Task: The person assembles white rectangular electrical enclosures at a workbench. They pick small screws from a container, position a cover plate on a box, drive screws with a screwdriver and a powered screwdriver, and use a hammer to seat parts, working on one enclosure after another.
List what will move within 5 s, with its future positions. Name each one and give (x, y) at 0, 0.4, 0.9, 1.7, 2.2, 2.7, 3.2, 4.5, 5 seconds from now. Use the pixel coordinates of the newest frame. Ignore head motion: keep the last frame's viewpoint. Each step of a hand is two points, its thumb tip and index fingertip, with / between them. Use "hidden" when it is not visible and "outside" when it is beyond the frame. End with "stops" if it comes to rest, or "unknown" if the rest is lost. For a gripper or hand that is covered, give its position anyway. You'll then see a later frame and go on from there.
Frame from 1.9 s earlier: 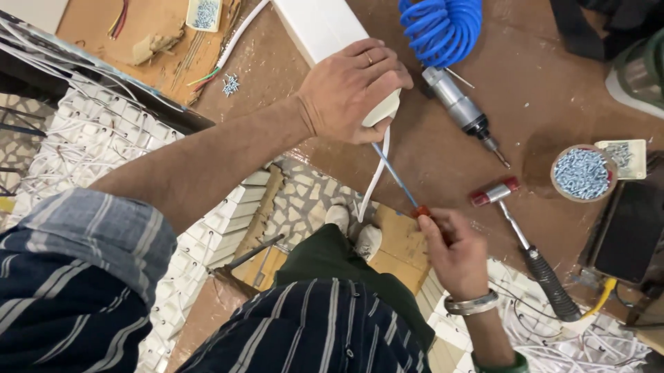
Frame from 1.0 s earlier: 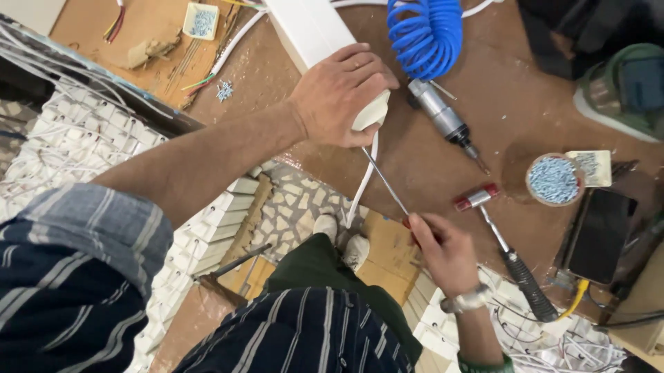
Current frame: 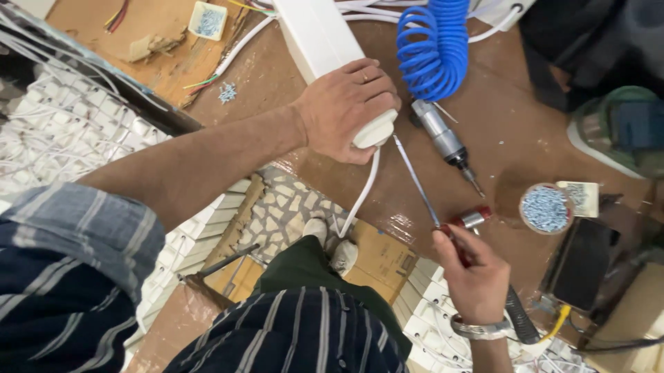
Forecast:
red-handled screwdriver: (431, 210) (432, 202) (427, 209) (430, 205) (435, 204) (433, 208) (434, 199) stops
right hand: (437, 236)/(444, 227) (439, 227)/(455, 213) (442, 230)/(439, 228) (440, 232)/(446, 220) (450, 229)/(436, 230) (450, 220)/(433, 229) (440, 229)/(445, 219) (446, 216)/(437, 224) (446, 214)/(441, 215)

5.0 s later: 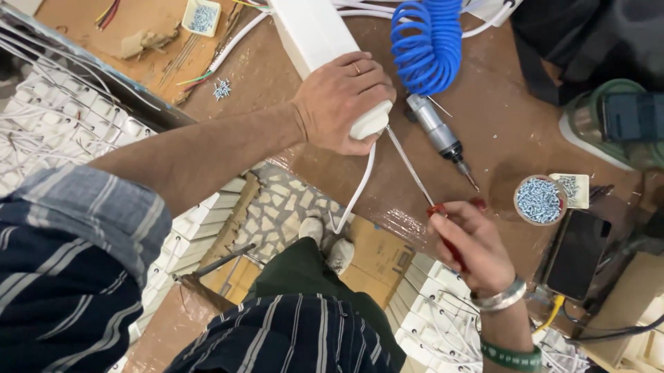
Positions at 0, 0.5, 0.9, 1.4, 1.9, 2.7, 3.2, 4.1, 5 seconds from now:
red-handled screwdriver: (427, 197) (429, 198) (424, 204) (425, 202) (426, 200) (395, 218) (400, 219) (398, 218) (411, 219)
right hand: (441, 215)/(436, 216) (441, 220)/(441, 213) (441, 226)/(441, 221) (448, 217)/(437, 220) (441, 223)/(432, 222) (396, 233)/(405, 225) (403, 241)/(412, 226) (418, 229)/(408, 233) (418, 233)/(424, 224)

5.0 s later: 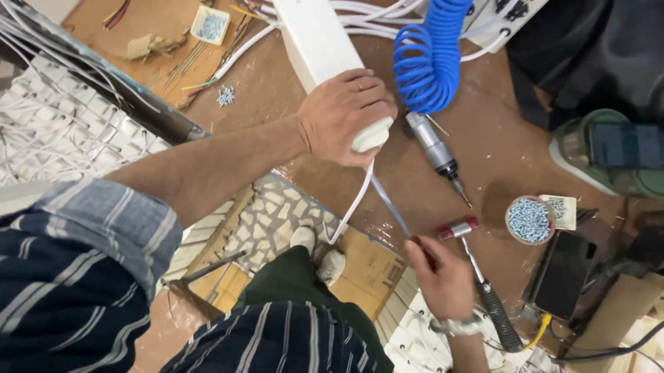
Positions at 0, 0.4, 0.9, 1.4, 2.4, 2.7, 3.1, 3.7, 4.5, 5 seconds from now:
white rectangular enclosure with cream end cover and cable: (330, 64) (332, 67) (332, 71) (332, 66) (310, 72) (307, 70) (358, 90) (355, 95) (385, 129) outside
red-handled screwdriver: (407, 232) (423, 213) (430, 219) (429, 217) (479, 189) (468, 168) (511, 151) stops
left hand: (373, 149)/(393, 113) (375, 149)/(395, 114) (379, 157)/(401, 120) (376, 156)/(398, 120) (366, 148)/(371, 106) (345, 169)/(352, 124) (294, 198)/(283, 158) (372, 183)/(394, 121) unknown
right hand: (412, 247)/(419, 238) (423, 235)/(438, 226) (444, 241)/(443, 241) (433, 246)/(441, 234) (465, 216)/(481, 196) (456, 197)/(478, 171) (393, 160)/(394, 155) (411, 175)/(400, 172) (417, 243)/(423, 249) outside

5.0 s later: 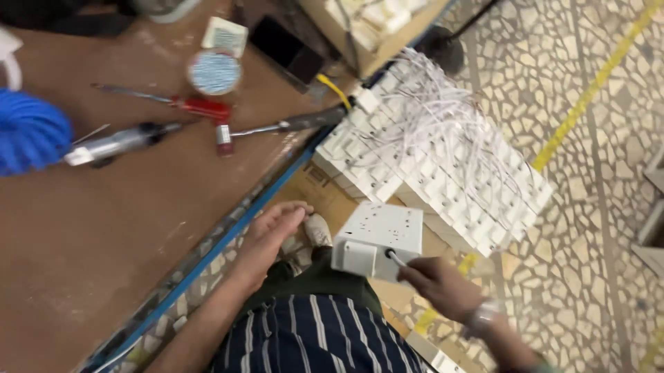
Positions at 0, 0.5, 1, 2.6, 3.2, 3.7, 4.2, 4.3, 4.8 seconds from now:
white rectangular enclosure with cream end cover and cable: (380, 240) (416, 269) (419, 276) hidden hidden hidden hidden hidden hidden
left hand: (284, 210)/(298, 204) (243, 261)/(248, 264) (249, 262)/(246, 262) outside outside outside (39, 306)/outside (58, 282)/outside (44, 275)/outside
right hand: (410, 268)/(406, 278) (480, 293)/(477, 298) (501, 319)/(493, 319) (235, 274)/(229, 265) (162, 334)/(163, 320) (160, 343)/(158, 325) (221, 322)/(188, 289) (194, 336)/(152, 292) (108, 370)/(73, 286)

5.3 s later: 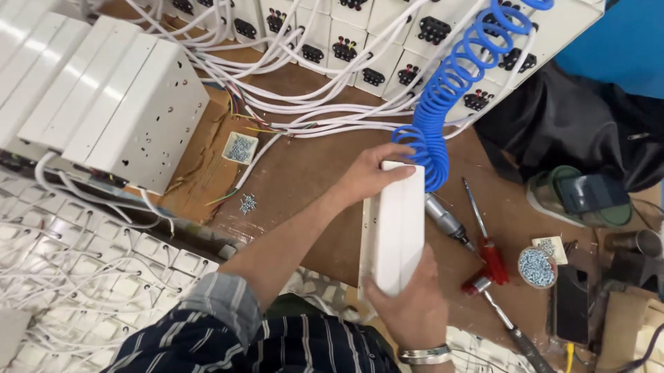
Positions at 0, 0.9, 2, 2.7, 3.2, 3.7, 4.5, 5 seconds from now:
white rectangular enclosure with cable: (394, 228) (416, 221) (410, 234) (409, 232) (410, 234) (426, 246) (365, 236) (352, 226)
red-faced hammer with black grip: (510, 326) (510, 326) (472, 303) (467, 297) (468, 297) (493, 299) (408, 218) (397, 208)
left hand: (412, 177)/(411, 156) (400, 249)/(415, 192) (444, 268)/(433, 213) (441, 269)/(431, 212) (442, 269)/(431, 216) (475, 286)/(456, 242) (310, 193)/(332, 186) (313, 190)/(328, 187)
right hand: (368, 281)/(426, 243) (457, 271)/(474, 250) (497, 292)/(465, 308) (484, 283)/(459, 307) (483, 285)/(459, 308) (482, 297)/(475, 297) (415, 232)/(404, 189) (408, 220)/(399, 193)

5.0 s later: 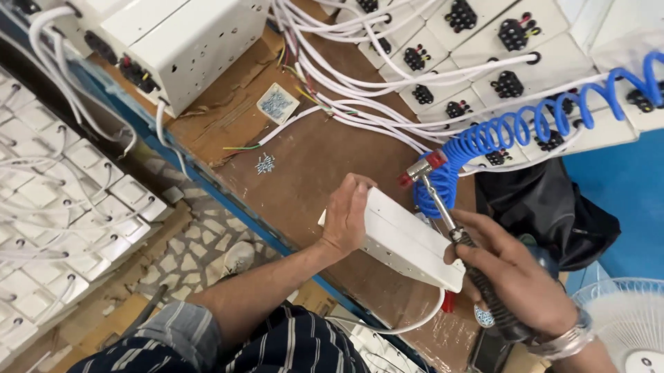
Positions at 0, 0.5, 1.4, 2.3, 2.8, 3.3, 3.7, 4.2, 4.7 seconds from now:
white rectangular enclosure with cable: (397, 238) (413, 239) (433, 251) (442, 268) stops
red-faced hammer with black grip: (460, 238) (564, 299) outside outside outside stops
left hand: (363, 187)/(372, 188) (425, 280)/(432, 233) (438, 287)/(447, 240) (443, 299)/(457, 249) (444, 301)/(456, 250) (486, 328)/(503, 284) (485, 359)/(472, 345) (450, 323)/(449, 327) (417, 318)/(419, 315)
right hand: (460, 252)/(447, 221) (536, 312)/(529, 279) outside (488, 359)/(498, 357) (490, 329)/(490, 320) (511, 338)/(512, 333) (519, 339)/(521, 335) (493, 338)/(496, 330) (451, 343)/(454, 333)

